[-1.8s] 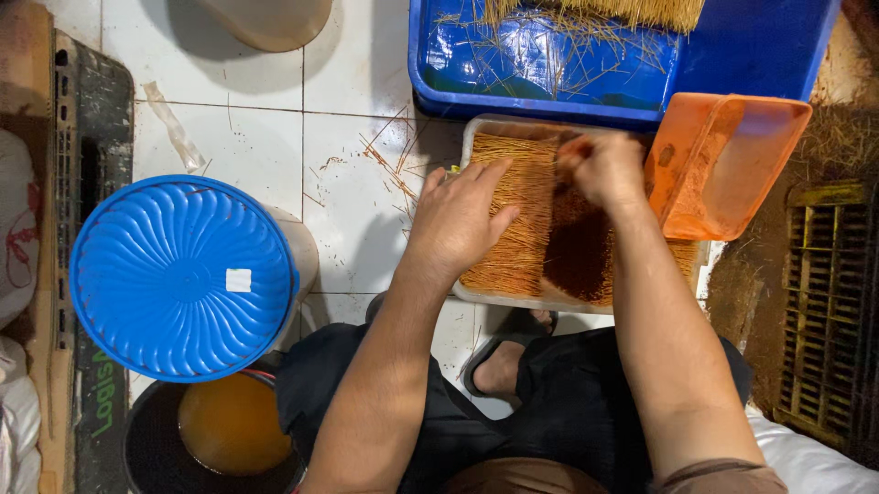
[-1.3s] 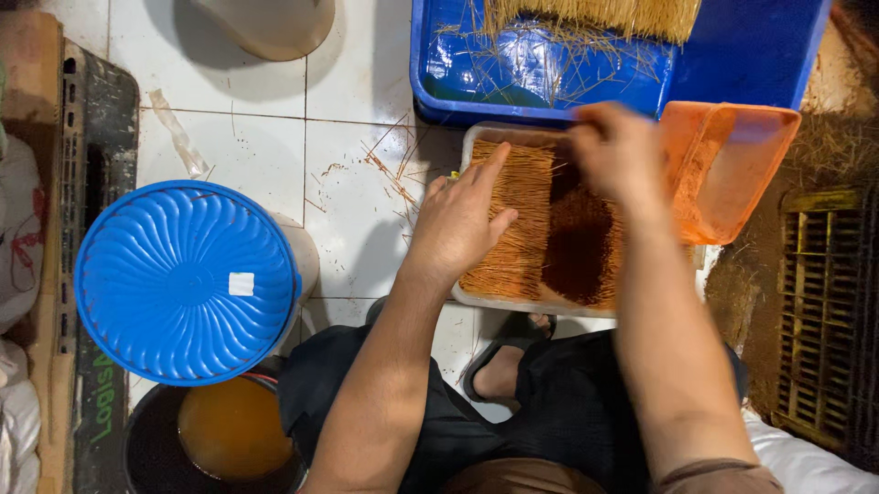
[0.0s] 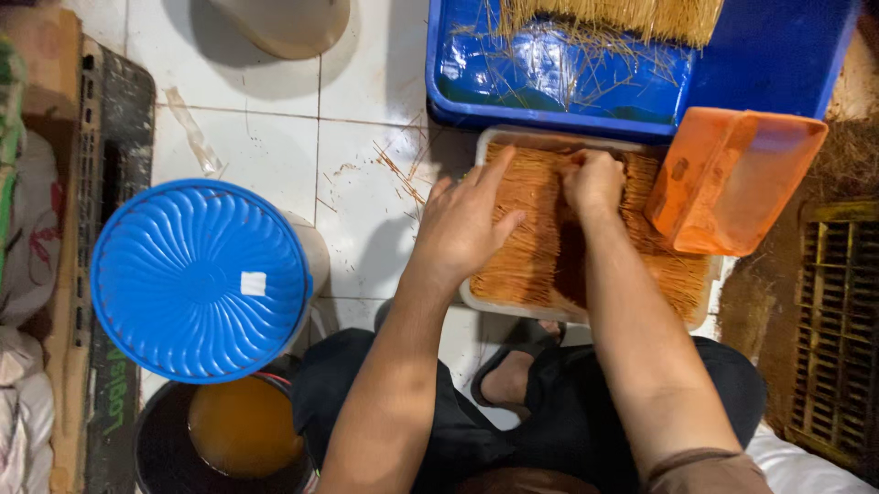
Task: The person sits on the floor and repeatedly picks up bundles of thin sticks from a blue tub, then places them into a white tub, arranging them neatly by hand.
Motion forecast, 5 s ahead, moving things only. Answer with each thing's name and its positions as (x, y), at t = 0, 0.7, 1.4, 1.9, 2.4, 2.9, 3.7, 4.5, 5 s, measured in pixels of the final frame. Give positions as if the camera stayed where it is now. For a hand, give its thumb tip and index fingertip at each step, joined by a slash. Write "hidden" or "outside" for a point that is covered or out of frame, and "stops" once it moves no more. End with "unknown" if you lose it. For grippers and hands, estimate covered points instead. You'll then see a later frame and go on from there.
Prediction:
left hand: (522, 218)/(503, 147) (516, 217)/(497, 150) (511, 221)/(499, 155) (514, 236)/(507, 174) (515, 260)/(510, 196) (513, 258)/(505, 195) (513, 251)/(505, 188) stops
right hand: (567, 169)/(564, 164) (580, 162)/(585, 158) (599, 187)/(585, 185) (583, 229)/(567, 235) (557, 238)/(567, 242) (566, 243)/(586, 227) (511, 268)/(518, 238) (508, 280)/(508, 235) (508, 297)/(507, 244)

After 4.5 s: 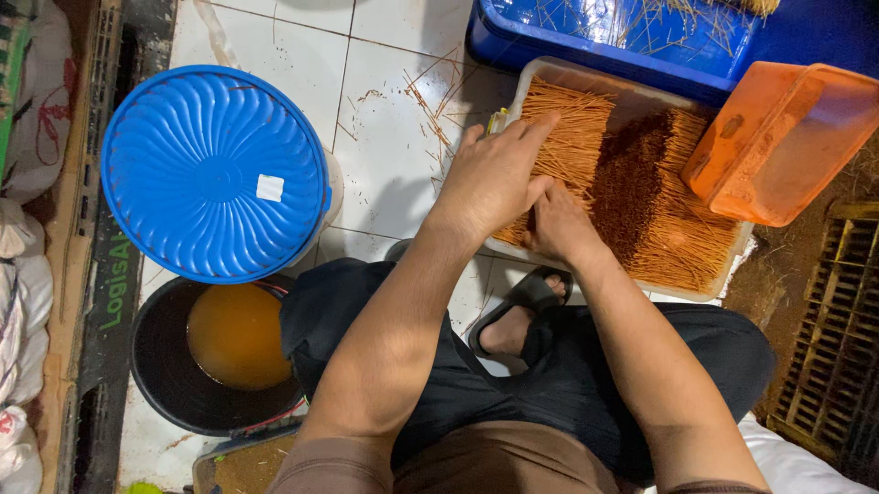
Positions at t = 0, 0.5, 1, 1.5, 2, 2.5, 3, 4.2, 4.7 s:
left hand: (550, 185)/(550, 110) (550, 183)/(550, 111) (550, 188)/(550, 113) (543, 209)/(539, 149) stops
right hand: (526, 233)/(532, 186) (526, 249)/(531, 196) (544, 243)/(535, 202) (534, 244)/(526, 203) (554, 205)/(546, 177) (541, 218)/(538, 202) (529, 243)/(532, 212) (535, 224)/(527, 207) (544, 240)/(531, 203)

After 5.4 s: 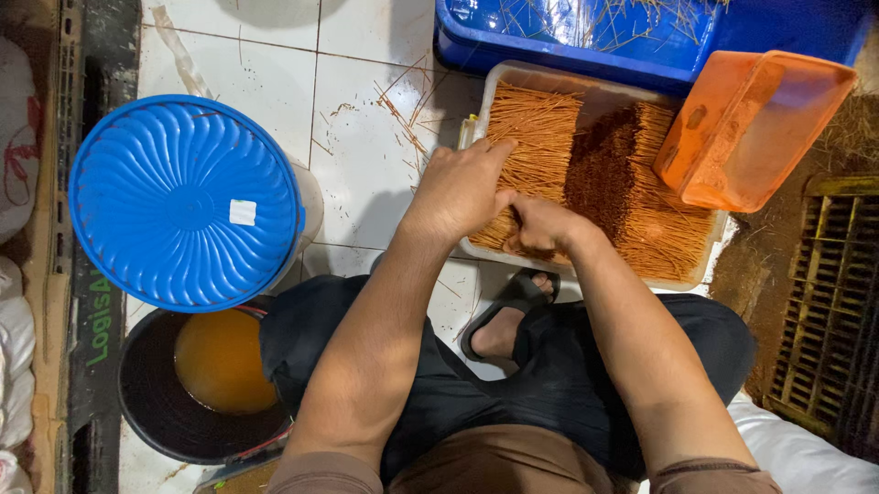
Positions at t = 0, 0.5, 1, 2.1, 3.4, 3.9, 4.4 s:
right hand: (506, 249)/(501, 207) (516, 213)/(511, 188) (487, 231)/(490, 217) (517, 197)/(511, 186) (577, 192)/(559, 207) (513, 225)/(517, 209) (520, 210)/(515, 193)

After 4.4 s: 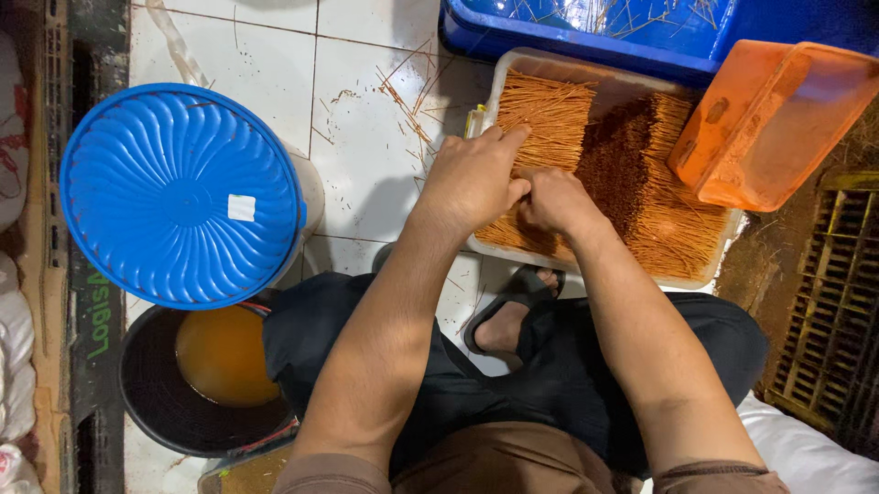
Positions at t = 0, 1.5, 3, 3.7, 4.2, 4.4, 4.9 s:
right hand: (527, 202)/(522, 184) (531, 142)/(529, 114) (526, 196)/(528, 147) (527, 199)/(531, 135) (529, 192)/(525, 141) (530, 194)/(529, 135) (533, 181)/(533, 127)

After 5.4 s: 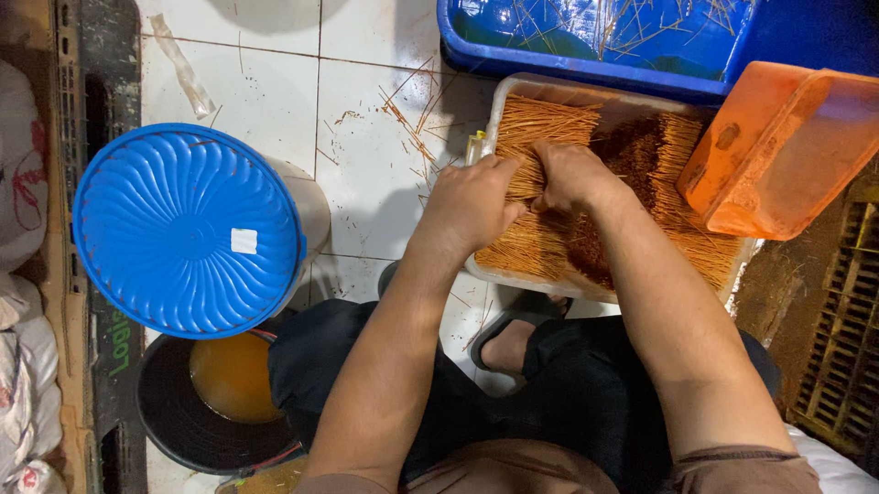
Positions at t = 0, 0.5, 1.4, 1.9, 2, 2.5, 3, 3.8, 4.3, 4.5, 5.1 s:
left hand: (522, 212)/(517, 158) (519, 207)/(509, 151) (522, 205)/(510, 153) (520, 205)/(511, 151) (521, 205)/(511, 153) (519, 206)/(508, 153) (523, 200)/(513, 146) stops
right hand: (537, 210)/(536, 158) (556, 159)/(549, 124) (554, 141)/(542, 122) (543, 149)/(554, 124) (544, 152)/(552, 118) (539, 171)/(547, 125) (530, 196)/(535, 140) (534, 182)/(536, 119) (540, 196)/(537, 132) (545, 172)/(550, 104) (609, 129)/(606, 123)

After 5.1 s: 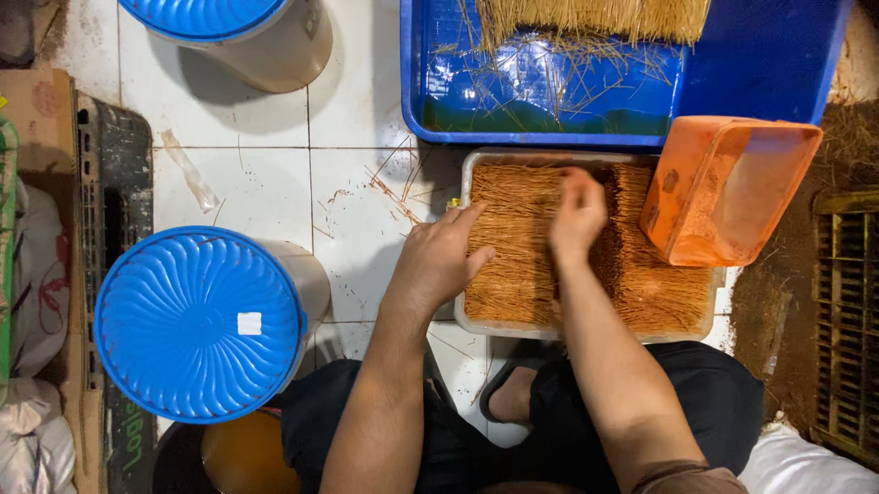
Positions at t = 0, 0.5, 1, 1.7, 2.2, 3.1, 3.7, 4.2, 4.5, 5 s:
left hand: (492, 251)/(477, 202) (490, 249)/(474, 201) (487, 250)/(472, 201) (485, 263)/(470, 212) (479, 279)/(466, 228) (491, 269)/(474, 219) (490, 263)/(473, 213) (480, 258)/(465, 207) stops
right hand: (569, 175)/(569, 167) (584, 160)/(587, 168) (581, 182)/(558, 191) (569, 240)/(553, 238) (554, 243)/(578, 247) (647, 220)/(652, 206) (566, 260)/(561, 253) (541, 241)/(537, 245) (526, 214)/(517, 217) (555, 183)/(553, 157)

